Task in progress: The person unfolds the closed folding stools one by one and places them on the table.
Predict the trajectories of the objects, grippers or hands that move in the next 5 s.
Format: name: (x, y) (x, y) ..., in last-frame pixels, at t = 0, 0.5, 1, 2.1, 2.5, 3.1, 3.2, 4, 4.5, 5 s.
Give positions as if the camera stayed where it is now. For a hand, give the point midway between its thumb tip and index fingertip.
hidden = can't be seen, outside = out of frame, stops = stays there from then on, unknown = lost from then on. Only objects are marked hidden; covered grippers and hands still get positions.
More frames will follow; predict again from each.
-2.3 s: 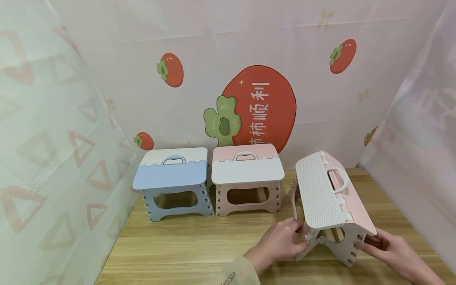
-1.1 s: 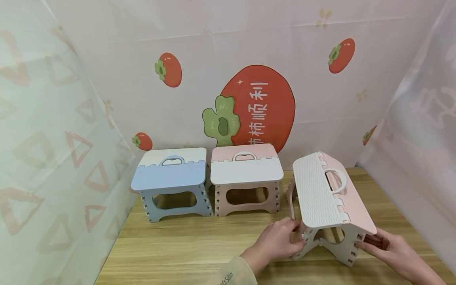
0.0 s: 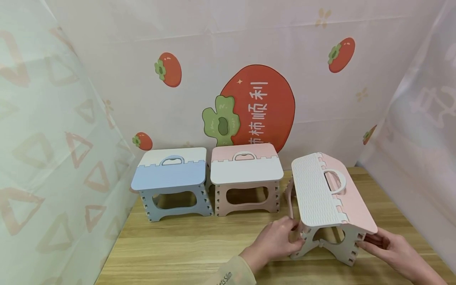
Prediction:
left hand: (299, 237) (300, 237) (293, 225) (326, 210) stops
right hand: (355, 236) (356, 238) (356, 238) (356, 238) (359, 237) (376, 206) (373, 203) (346, 202) (345, 204) (344, 207)

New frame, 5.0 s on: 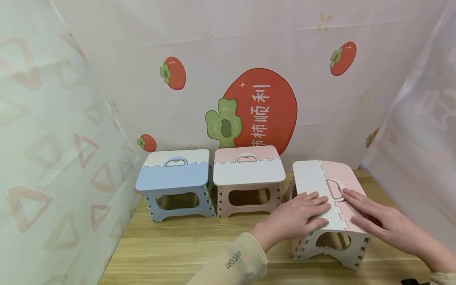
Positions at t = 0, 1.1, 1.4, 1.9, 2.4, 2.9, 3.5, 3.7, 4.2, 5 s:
pink and white folding stool: (331, 211) (329, 209) (329, 209) (329, 210) (331, 210) (336, 209) (337, 206) stops
right hand: (346, 209) (344, 207) (342, 211) (334, 225) (338, 226) (356, 226) (356, 220) (355, 217) (348, 224) (350, 222)

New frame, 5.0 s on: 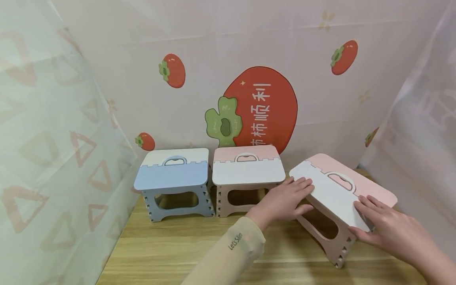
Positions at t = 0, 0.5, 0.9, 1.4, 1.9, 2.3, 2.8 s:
pink and white folding stool: (339, 204) (338, 199) (336, 194) (330, 186) (325, 183) (323, 181) hidden
right hand: (351, 222) (360, 212) (361, 202) (362, 192) (359, 185) (357, 182) unknown

